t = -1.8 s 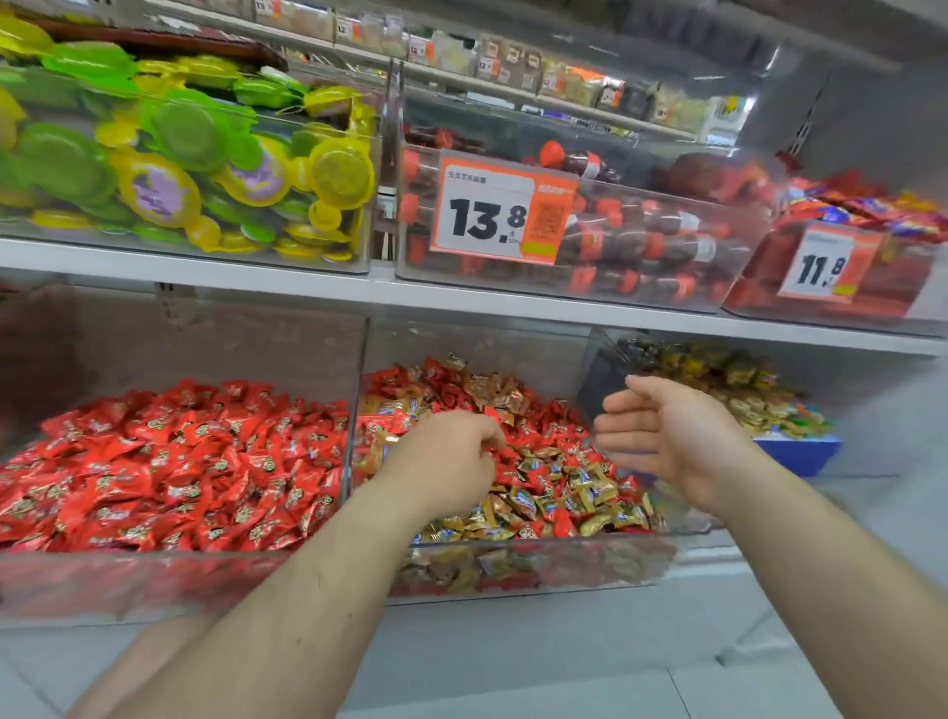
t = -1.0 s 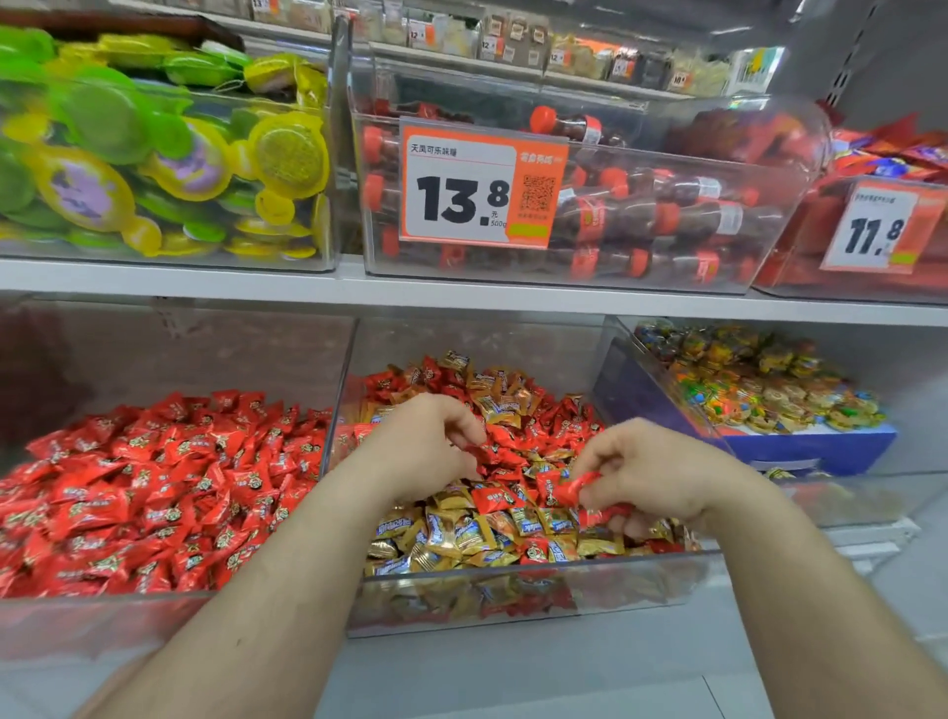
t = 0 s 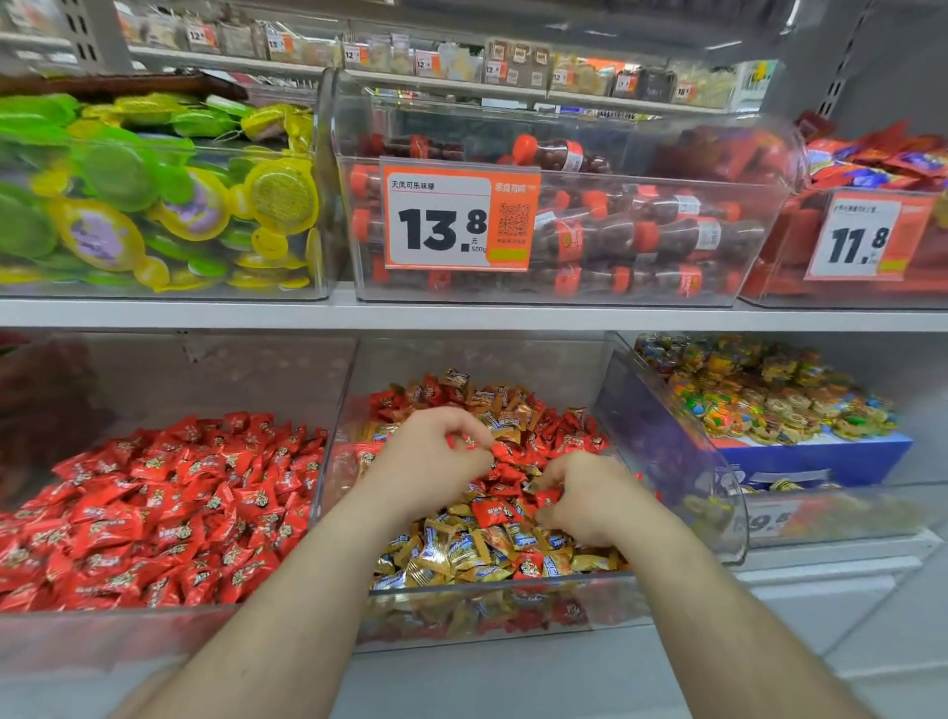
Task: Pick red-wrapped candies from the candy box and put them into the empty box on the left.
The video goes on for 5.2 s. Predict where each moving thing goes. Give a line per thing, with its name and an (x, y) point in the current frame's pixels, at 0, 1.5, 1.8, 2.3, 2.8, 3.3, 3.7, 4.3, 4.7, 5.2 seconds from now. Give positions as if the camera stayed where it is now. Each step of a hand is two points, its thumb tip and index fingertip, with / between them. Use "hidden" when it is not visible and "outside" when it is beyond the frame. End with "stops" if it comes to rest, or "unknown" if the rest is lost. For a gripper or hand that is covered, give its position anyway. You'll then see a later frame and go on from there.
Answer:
handful of red-wrapped candies: (461, 442) (168, 493) hidden hidden hidden hidden hidden hidden hidden hidden
handful of red-wrapped candies: hidden hidden hidden hidden hidden (481, 457) (579, 441) (589, 450) (596, 456) (604, 464)
handful of red-wrapped candies: hidden hidden hidden hidden hidden hidden hidden (480, 433) (431, 440) (508, 503)
left hand: (486, 448)/(493, 446) (80, 424)/(168, 423) (88, 428)/(165, 421) (305, 405)/(306, 387) (452, 449)/(464, 428) (441, 458)/(457, 431) (469, 459)/(489, 434) (484, 445)/(490, 429) (457, 436)/(450, 418) (544, 535)/(524, 508)
right hand: (531, 513)/(532, 485) (250, 369)/(237, 407) (233, 376)/(223, 411) (473, 383)/(442, 407) (575, 426)/(564, 434) (474, 473)/(471, 435) (573, 428)/(569, 432) (543, 456)/(525, 437) (527, 486)/(491, 475) (585, 440)/(566, 430)

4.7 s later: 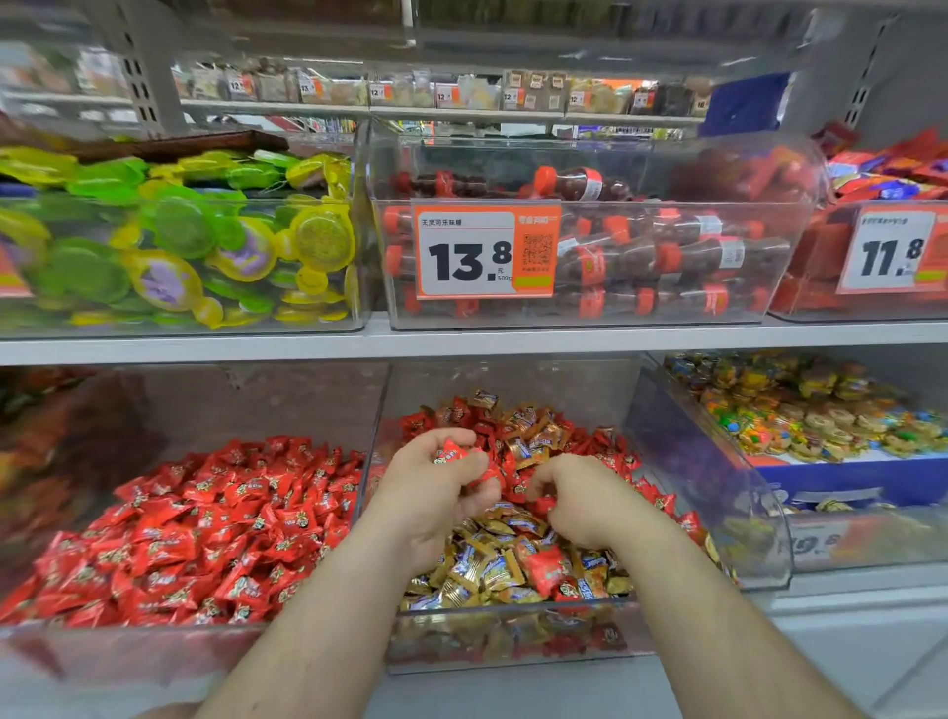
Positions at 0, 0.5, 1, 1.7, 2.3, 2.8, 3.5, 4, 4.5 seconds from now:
handful of red-wrapped candies: (627, 476) (636, 483) (625, 474) (282, 474) hidden hidden hidden hidden hidden
handful of red-wrapped candies: (462, 461) (540, 524) (394, 522) (170, 519) hidden hidden hidden hidden hidden
left hand: (487, 457)/(480, 439) (577, 556)/(556, 529) (526, 415)/(519, 451) (168, 510)/(177, 484) (146, 457)/(191, 442) (504, 464)/(513, 444) (497, 473)/(507, 466) (489, 471)/(496, 460) (511, 514)/(516, 499)
right hand: (558, 506)/(522, 496) (616, 459)/(596, 449) (626, 423)/(573, 448) (257, 418)/(252, 453) (304, 421)/(283, 456) (574, 409)/(560, 431) (545, 392)/(557, 420) (531, 397)/(509, 469) (613, 434)/(609, 464)

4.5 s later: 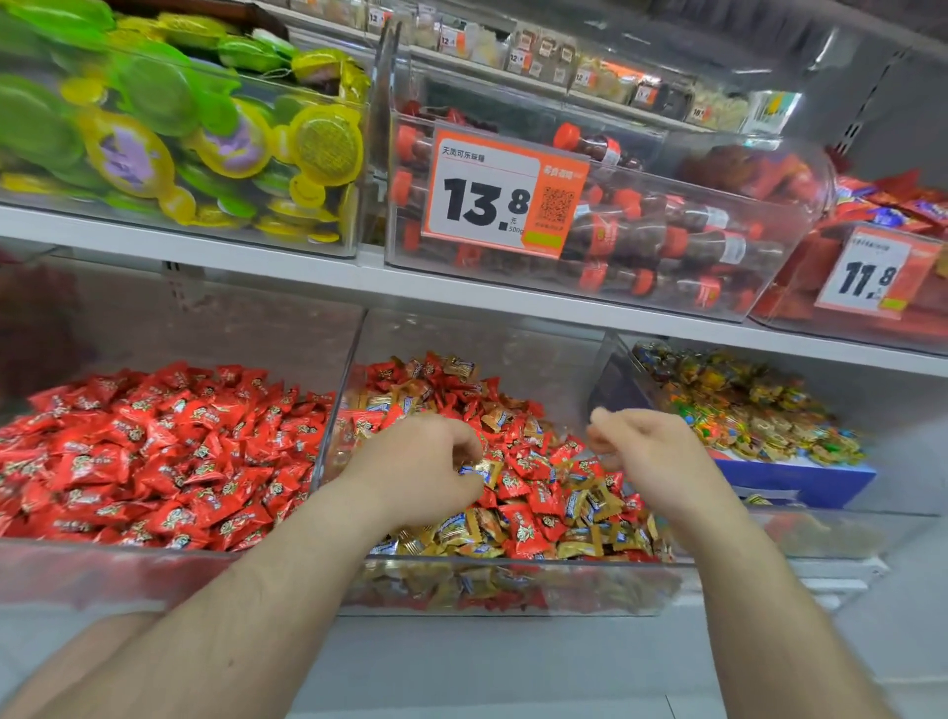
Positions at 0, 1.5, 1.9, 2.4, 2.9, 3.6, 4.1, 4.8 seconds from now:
handful of red-wrapped candies: hidden (615, 473) (624, 482) (566, 458) (575, 460) (248, 391) hidden hidden
handful of red-wrapped candies: hidden (516, 502) (504, 464) (488, 415) (403, 409) (105, 418) hidden hidden
left hand: (476, 473)/(483, 459) (538, 546)/(532, 486) (514, 494)/(507, 467) (485, 409)/(491, 396) (412, 371)/(426, 368) (73, 358)/(126, 375) (88, 338)/(170, 336) (485, 463)/(512, 460)
right hand: (589, 408)/(580, 436) (611, 472)/(598, 447) (586, 459)/(601, 454) (540, 474)/(559, 488) (553, 415)/(548, 451) (239, 341)/(223, 372) (278, 328)/(278, 371) (511, 508)/(514, 482)

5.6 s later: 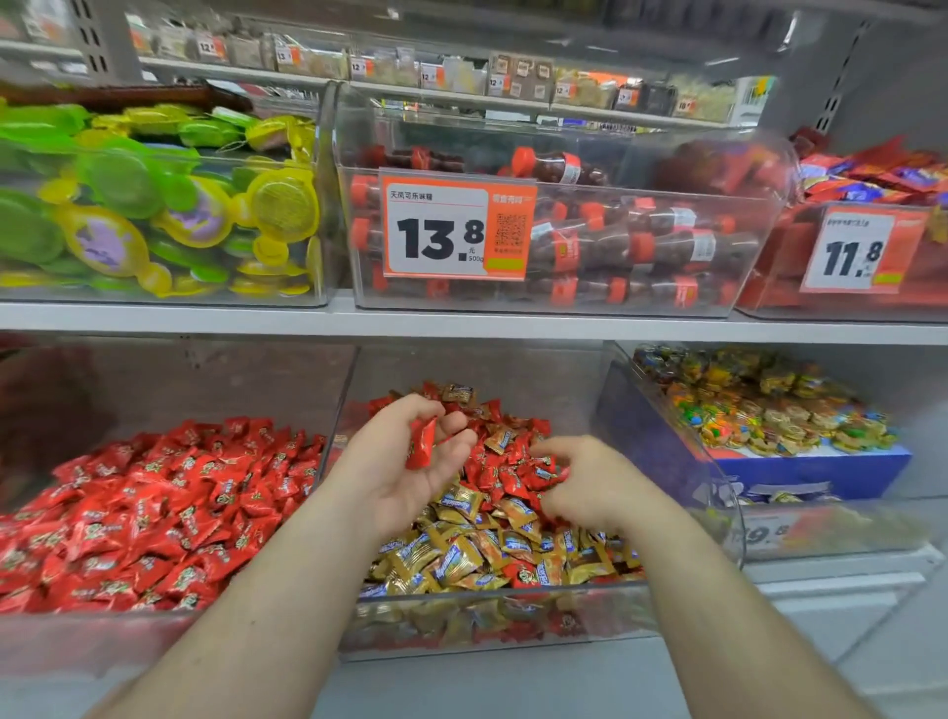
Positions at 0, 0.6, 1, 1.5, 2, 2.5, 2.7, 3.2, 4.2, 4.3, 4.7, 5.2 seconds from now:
handful of red-wrapped candies: (424, 442) (472, 448) (500, 451) (468, 433) (247, 416) (124, 491) hidden hidden hidden hidden hidden hidden
handful of red-wrapped candies: hidden (587, 468) (576, 477) (588, 478) (440, 453) (247, 462) (226, 495) hidden hidden hidden hidden hidden
left hand: (445, 408)/(451, 412) (493, 501)/(541, 474) (497, 462)/(514, 453) (478, 431)/(484, 411) (248, 400)/(253, 379) (84, 431)/(120, 435) (68, 430)/(97, 422) (96, 540)/(122, 501) (392, 454)/(420, 407) (440, 463)/(461, 417) (461, 482)/(447, 437) (429, 463)/(428, 413)
right hand: (553, 502)/(528, 454) (582, 483)/(576, 478) (562, 504)/(551, 481) (553, 457)/(556, 463) (409, 427)/(391, 447) (201, 403)/(203, 441) (214, 381)/(241, 421) (152, 614)/(158, 499) (403, 487)/(385, 442) (476, 472)/(459, 443) (503, 416)/(524, 426) (434, 453)/(451, 471)

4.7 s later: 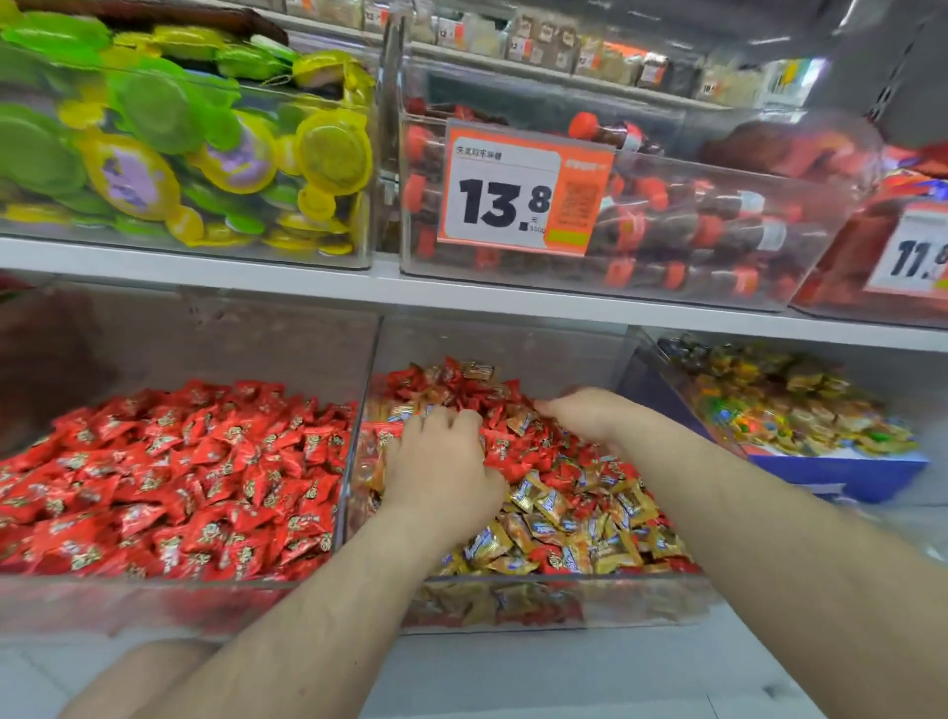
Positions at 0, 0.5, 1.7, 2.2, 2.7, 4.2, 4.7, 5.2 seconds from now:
handful of red-wrapped candies: hidden hidden hidden (452, 406) hidden (274, 397) (101, 418) hidden
handful of red-wrapped candies: hidden hidden hidden hidden (576, 503) (439, 394) (190, 434) hidden
left hand: (488, 462)/(473, 415) (457, 442)/(456, 389) (523, 505)/(535, 478) (451, 410)/(490, 395) (502, 482)/(443, 464) (267, 397)/(275, 398) (95, 416)/(100, 410) (37, 521)/(123, 500)
right hand: (530, 398)/(547, 409) (461, 431)/(474, 450) (563, 492)/(536, 467) (600, 497)/(576, 483) (554, 521)/(543, 487) (449, 379)/(418, 368) (200, 378)/(197, 382) (240, 553)/(194, 509)

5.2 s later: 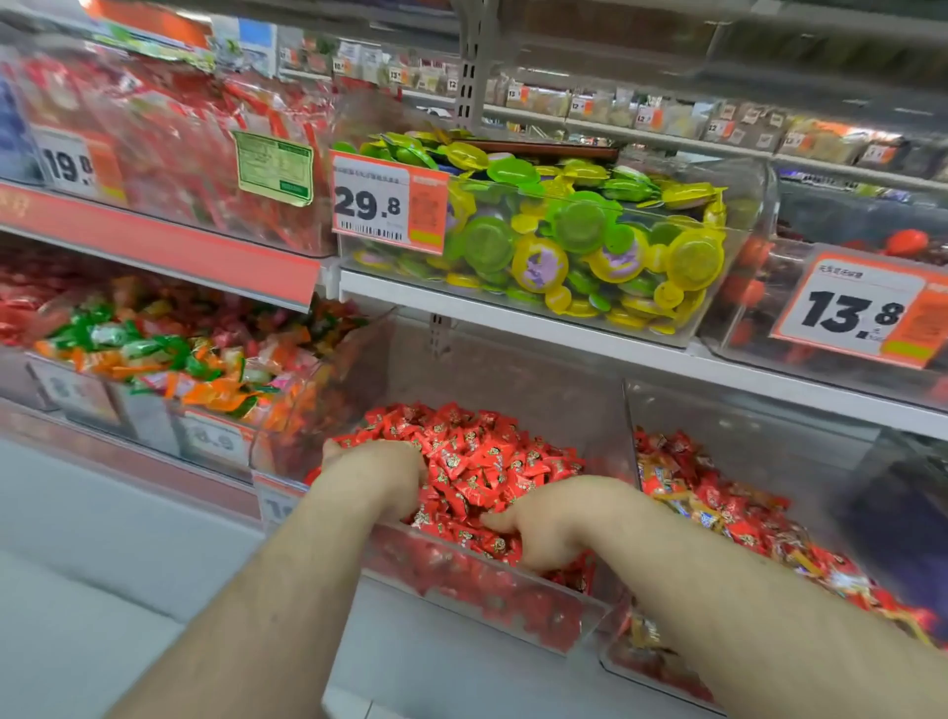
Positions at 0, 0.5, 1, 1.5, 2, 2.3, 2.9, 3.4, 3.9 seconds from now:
handful of red-wrapped candies: hidden hidden hidden (775, 580) (747, 487) (753, 505) (752, 496) (752, 488) (529, 433)
handful of red-wrapped candies: hidden hidden hidden hidden hidden hidden outside (889, 555) (695, 479)
left hand: (389, 487)/(425, 487) (535, 455)/(561, 435) (777, 542)/(792, 543) (776, 596)/(790, 575) (773, 477)/(778, 481) (789, 463)/(783, 476) (715, 541)/(722, 519) (780, 447)/(797, 464) (534, 400)/(552, 418)
right hand: (517, 558)/(473, 509) (621, 463)/(591, 451) (896, 549)/(896, 554) (865, 679)/(843, 624) (808, 579)/(823, 598) (811, 601)/(850, 616) outside/(922, 556) (906, 509)/(847, 501) (697, 424)/(659, 438)

